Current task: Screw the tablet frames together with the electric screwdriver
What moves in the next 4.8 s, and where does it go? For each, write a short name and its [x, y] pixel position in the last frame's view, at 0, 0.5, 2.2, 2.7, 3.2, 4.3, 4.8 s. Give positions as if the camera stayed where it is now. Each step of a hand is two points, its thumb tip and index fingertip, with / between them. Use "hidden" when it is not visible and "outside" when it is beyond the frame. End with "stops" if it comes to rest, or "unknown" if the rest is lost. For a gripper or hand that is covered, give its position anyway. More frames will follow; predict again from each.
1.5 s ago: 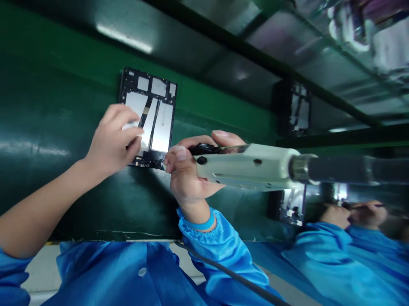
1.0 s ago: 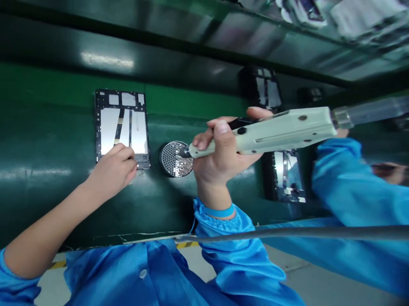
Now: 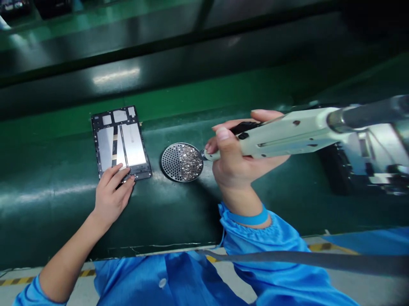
black tablet frame with silver panel: [120, 144] [120, 144] [139, 132] [130, 150] [97, 110] [74, 116] [74, 116]
white electric screwdriver: [281, 136] [285, 136] hidden [253, 147] [202, 162] [141, 158] [139, 155]
left hand: [130, 183]/[134, 180] [132, 184]/[137, 180] [138, 183]/[143, 183] [133, 185]/[129, 186] [94, 133]/[97, 131] unknown

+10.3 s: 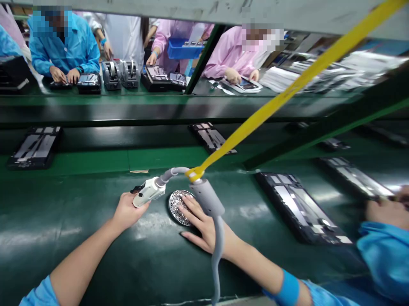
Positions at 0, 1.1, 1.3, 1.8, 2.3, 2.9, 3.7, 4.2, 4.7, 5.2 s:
white electric screwdriver: [149, 191] [145, 187] [137, 184] [143, 185] [145, 187] [145, 187] [148, 188] [147, 186] stops
left hand: [148, 201]/[145, 209] [148, 197]/[141, 204] [146, 194]/[140, 200] [147, 197]/[139, 203] [148, 197]/[141, 204] [149, 197]/[141, 204] [148, 197]/[140, 206] [149, 197]/[141, 204] stops
right hand: [183, 233]/[175, 209] [176, 241]/[172, 212] [174, 231]/[172, 204] [175, 238]/[170, 212] [175, 233]/[168, 211] [171, 218]/[170, 193] [175, 237]/[171, 210] [173, 245]/[168, 216] [172, 224]/[170, 199] [173, 232]/[171, 205]

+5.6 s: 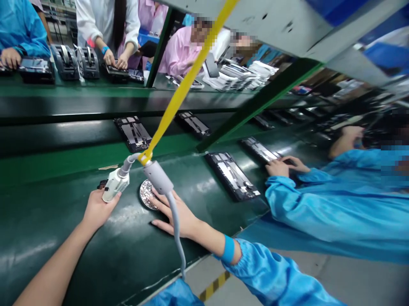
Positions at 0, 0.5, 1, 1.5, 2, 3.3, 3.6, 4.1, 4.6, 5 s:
white electric screwdriver: [116, 184] [107, 190] [105, 189] [122, 184] [123, 184] [147, 181] [141, 185] [175, 177] [175, 177] [127, 186]
left hand: [119, 194]/[113, 204] [120, 196]/[114, 207] [121, 195]/[114, 207] [120, 194]/[110, 205] [118, 193]/[109, 205] [116, 191]/[107, 197] [117, 194]/[110, 200] [125, 208]/[123, 189] [124, 207]/[122, 181] [120, 203]/[119, 200]
right hand: [152, 223]/[146, 198] [153, 216]/[147, 195] [147, 202]/[150, 178] [149, 235]/[141, 208] [144, 214]/[142, 193] [144, 221]/[136, 199] [145, 202]/[147, 177] [147, 220]/[140, 198] [148, 199]/[151, 177] [150, 207]/[154, 183]

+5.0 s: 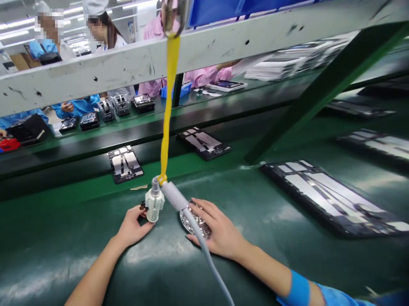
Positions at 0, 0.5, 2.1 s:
white electric screwdriver: [154, 204] [144, 201] [144, 201]
round metal screw tray: [195, 220] [199, 216] [202, 224]
black tablet frame with silver panel: [125, 164] [124, 163] [124, 205]
left hand: [153, 221]/[153, 218] [118, 188]/[116, 182] [112, 218]/[104, 210]
right hand: [189, 230]/[189, 203] [201, 250]/[189, 222] [214, 254]/[198, 231]

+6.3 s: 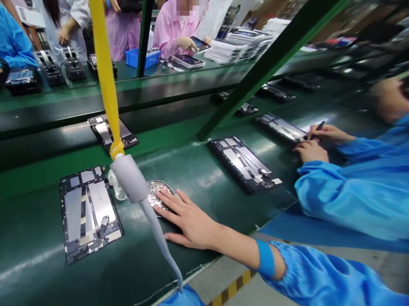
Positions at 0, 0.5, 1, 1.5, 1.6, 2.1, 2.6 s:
round metal screw tray: [158, 196] [157, 200] [158, 199] [153, 203] stops
right hand: [163, 237]/[151, 209] [172, 243]/[156, 223] [160, 233]/[147, 219] [148, 217]/[144, 192] [148, 218]/[144, 194] [148, 217]/[144, 191] [154, 236]/[142, 212]

